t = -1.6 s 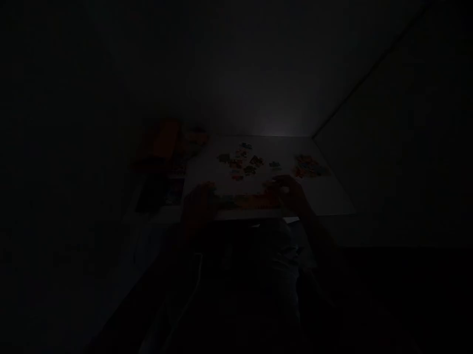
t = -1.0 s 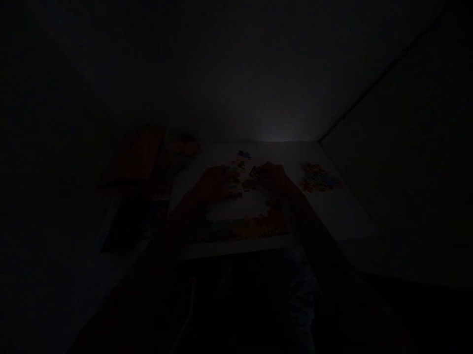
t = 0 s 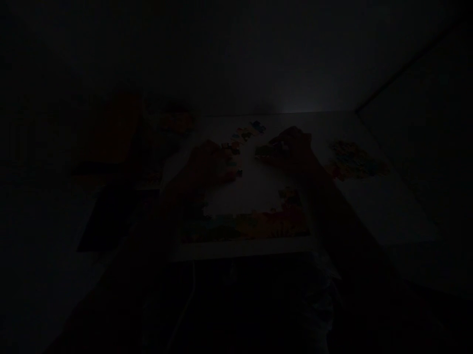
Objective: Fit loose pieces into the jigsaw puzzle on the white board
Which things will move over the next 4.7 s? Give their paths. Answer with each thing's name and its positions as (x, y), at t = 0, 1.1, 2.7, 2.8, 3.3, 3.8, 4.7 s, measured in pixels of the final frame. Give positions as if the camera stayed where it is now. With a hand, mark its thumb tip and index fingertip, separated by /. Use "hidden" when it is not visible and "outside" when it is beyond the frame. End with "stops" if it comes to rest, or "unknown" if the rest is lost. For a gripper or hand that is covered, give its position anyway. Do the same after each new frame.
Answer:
green patterned puzzle piece: (264, 152) (262, 153) (257, 163) stops
orange and black puzzle piece: hidden hidden (292, 162) (287, 169) stops
left hand: (230, 175)/(230, 158) (213, 129)/(208, 131) (228, 168)/(232, 154) stops
right hand: (259, 159)/(269, 144) (255, 162)/(262, 143) (292, 156)/(297, 159) (289, 161)/(294, 163) (279, 147)/(283, 139) (286, 162)/(295, 150) (284, 176)/(285, 161)

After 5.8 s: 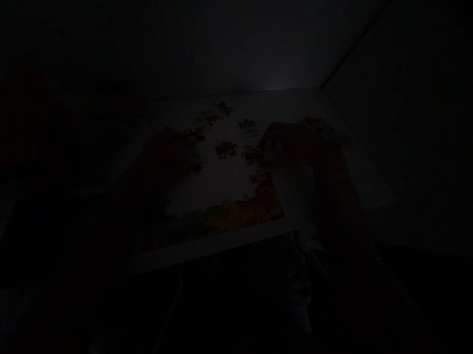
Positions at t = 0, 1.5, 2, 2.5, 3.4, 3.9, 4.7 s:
green patterned puzzle piece: (225, 149) (225, 149) (228, 152) (252, 148) (235, 150) (233, 151) (222, 162)
orange and black puzzle piece: (253, 154) (256, 164) stops
right hand: (259, 165)/(258, 152) (246, 150)/(248, 139) (234, 158)/(235, 140) (255, 153)/(255, 137) (236, 150)/(242, 133) (240, 149)/(238, 145) (246, 133)/(246, 120)

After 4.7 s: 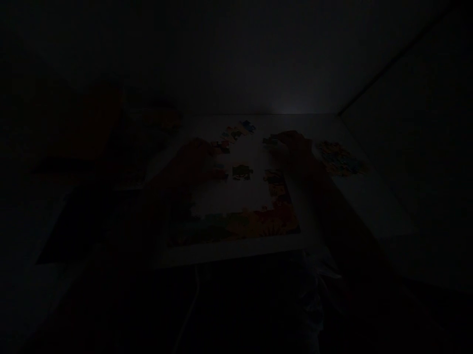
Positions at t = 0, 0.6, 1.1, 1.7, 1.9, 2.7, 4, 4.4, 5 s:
green patterned puzzle piece: (242, 172) (242, 172) (242, 172) (242, 172) (242, 172) (242, 172) (242, 168) (234, 165) (233, 166)
dark green puzzle piece: hidden hidden hidden (209, 148) (200, 144) (207, 151) (266, 153) (271, 161) (270, 163)
left hand: (218, 172)/(213, 155) (206, 161)/(211, 148) (214, 160)/(217, 145) (215, 167)/(209, 145) (209, 155)/(201, 137) (208, 156)/(206, 143) (236, 188)/(247, 173) (226, 173)/(234, 161) (222, 165)/(221, 153)
right hand: (266, 149)/(266, 137) (265, 154)/(270, 143) (268, 147)/(275, 137) (259, 159)/(255, 149) (263, 157)/(261, 150) (265, 153)/(266, 151) (266, 147)/(267, 142) (273, 159)/(275, 153) (272, 161)/(273, 154)

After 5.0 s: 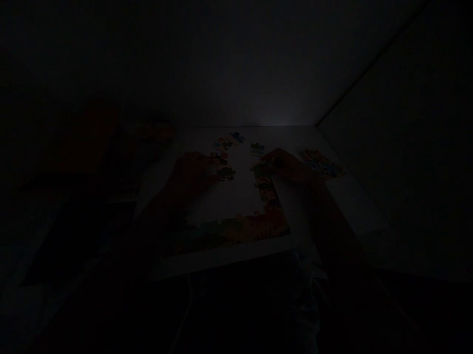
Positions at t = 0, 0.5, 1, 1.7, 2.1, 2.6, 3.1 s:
green patterned puzzle piece: (226, 174) (226, 174) (226, 174) (226, 174) (230, 181) (230, 172) (207, 150)
left hand: (216, 175)/(215, 163) (208, 173)/(205, 165) (203, 176)/(203, 167) unknown
right hand: (262, 169)/(262, 163) (259, 175)/(257, 165) (261, 175)/(255, 166) (234, 181)/(232, 167) (232, 187)/(232, 173) (231, 182)/(233, 163) (228, 183)/(223, 161)

